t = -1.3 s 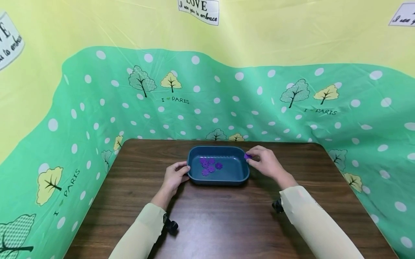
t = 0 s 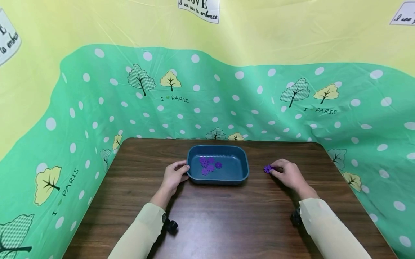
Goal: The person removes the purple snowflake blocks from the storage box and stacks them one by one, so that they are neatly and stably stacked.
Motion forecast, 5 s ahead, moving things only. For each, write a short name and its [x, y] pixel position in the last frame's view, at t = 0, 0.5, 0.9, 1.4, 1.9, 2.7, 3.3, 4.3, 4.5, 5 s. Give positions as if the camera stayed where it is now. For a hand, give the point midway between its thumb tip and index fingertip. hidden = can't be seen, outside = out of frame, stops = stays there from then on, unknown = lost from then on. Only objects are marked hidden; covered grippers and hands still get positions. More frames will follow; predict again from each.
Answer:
right hand: [279, 169] [276, 170] [275, 170] [275, 170] [275, 170] [275, 170] [275, 170] [266, 152] [255, 150] [234, 156]

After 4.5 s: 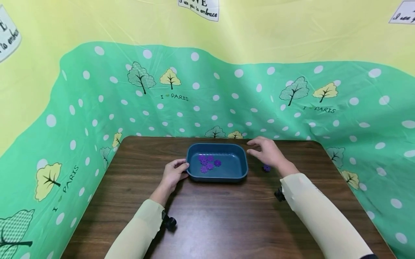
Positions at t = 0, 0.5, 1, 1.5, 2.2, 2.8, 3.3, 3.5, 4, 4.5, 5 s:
purple snowflake block: [217, 163] [217, 163] [217, 163] [217, 163] [217, 164] [216, 164] [219, 162] [221, 160] [229, 156] [243, 154] [258, 156]
right hand: [254, 148] [233, 154] [224, 161] [222, 163] [222, 165] [222, 164] [224, 163] [226, 161] [234, 157] [248, 155] [265, 157]

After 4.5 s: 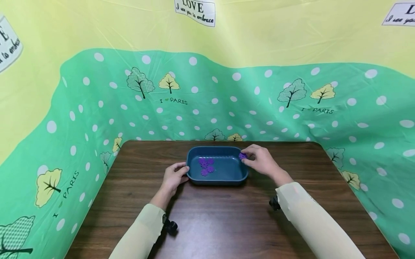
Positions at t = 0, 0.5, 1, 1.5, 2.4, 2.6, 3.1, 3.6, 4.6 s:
purple snowflake block: [243, 156] [258, 158] [267, 165] [267, 167] stops
right hand: [248, 157] [264, 159] [276, 166] [277, 169] [275, 171] [275, 171] [275, 170] [274, 170] [255, 153]

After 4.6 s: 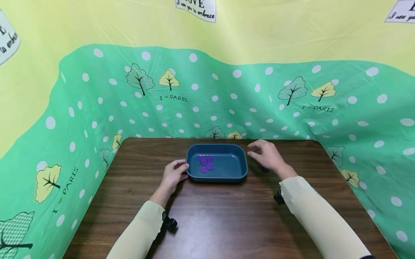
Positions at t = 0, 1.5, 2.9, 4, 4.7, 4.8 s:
purple snowflake block: [209, 167] [209, 167] [210, 165] [217, 160] [232, 155] [234, 155]
right hand: [255, 150] [216, 167] [215, 169] [223, 162] [238, 157] [239, 157]

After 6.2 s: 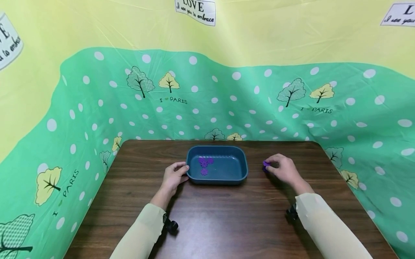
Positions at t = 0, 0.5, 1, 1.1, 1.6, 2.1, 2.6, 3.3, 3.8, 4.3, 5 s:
right hand: [274, 165] [275, 168] [275, 169] [274, 170] [273, 170] [273, 169] [274, 170] [274, 170] [274, 170] [274, 170] [273, 156]

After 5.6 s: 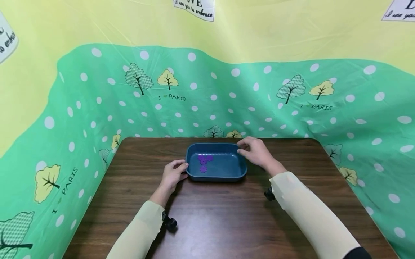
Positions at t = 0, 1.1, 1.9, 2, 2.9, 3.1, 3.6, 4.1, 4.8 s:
purple snowflake block: [209, 158] [209, 158] [209, 158] [209, 158] [209, 159] [209, 160] [209, 161] [214, 160] [223, 155]
right hand: [244, 148] [217, 159] [216, 161] [216, 162] [215, 162] [214, 161] [214, 162] [218, 161] [229, 157]

